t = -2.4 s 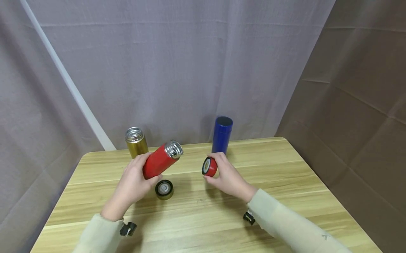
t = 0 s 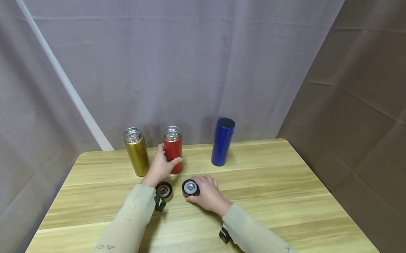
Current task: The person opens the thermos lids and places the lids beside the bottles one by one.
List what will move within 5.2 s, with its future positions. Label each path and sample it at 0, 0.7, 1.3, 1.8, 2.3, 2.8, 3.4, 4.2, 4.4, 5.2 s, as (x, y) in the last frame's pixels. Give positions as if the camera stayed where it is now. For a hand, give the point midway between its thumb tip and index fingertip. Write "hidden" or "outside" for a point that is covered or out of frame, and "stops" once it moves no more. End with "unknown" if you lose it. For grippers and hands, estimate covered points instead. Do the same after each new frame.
red thermos lid: (190, 188) (190, 189) (191, 192) (192, 200) stops
blue thermos bottle: (221, 145) (221, 145) (221, 145) (221, 145) (221, 145) (221, 145) (220, 147) (207, 163) (200, 177) (172, 179)
blue thermos lid: (226, 124) (226, 124) (226, 124) (226, 124) (226, 124) (226, 124) (225, 126) (218, 150) (214, 160) (207, 171)
left hand: (182, 152) (182, 152) (179, 154) (184, 167) (195, 167) (214, 158) (226, 142) (222, 163) (217, 174) (198, 176)
right hand: (195, 187) (195, 188) (200, 183) (221, 172) (231, 155) (237, 128) (234, 127) (221, 154) (218, 163) (208, 170)

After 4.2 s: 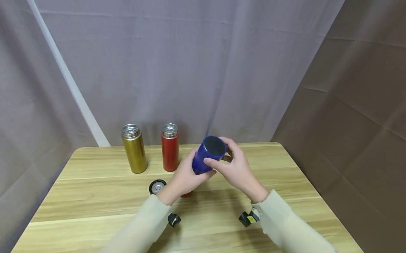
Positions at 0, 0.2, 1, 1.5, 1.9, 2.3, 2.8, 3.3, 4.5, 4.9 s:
blue thermos bottle: (203, 161) (196, 173) (167, 176) (170, 181) (170, 181) (167, 181) (167, 184) (164, 185) (158, 182) (157, 184)
blue thermos lid: (214, 148) (210, 157) (202, 168) (201, 173) (202, 173) (200, 174) (198, 178) (197, 182) stops
left hand: (217, 161) (212, 170) (194, 173) (194, 178) (194, 178) (191, 178) (190, 183) (188, 184) (185, 180) (184, 181)
right hand: (216, 150) (213, 159) (204, 167) (203, 173) (204, 174) (202, 175) (200, 179) (199, 183) (199, 178) (198, 182)

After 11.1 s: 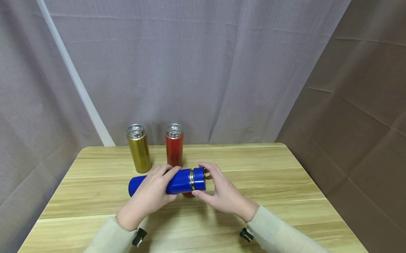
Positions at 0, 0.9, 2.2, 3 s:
blue thermos bottle: (161, 183) (161, 184) (160, 174) (188, 157)
blue thermos lid: (199, 179) (200, 180) (212, 181) (215, 184)
left hand: (187, 180) (189, 182) (177, 171) (200, 152)
right hand: (203, 176) (203, 178) (214, 180) (219, 183)

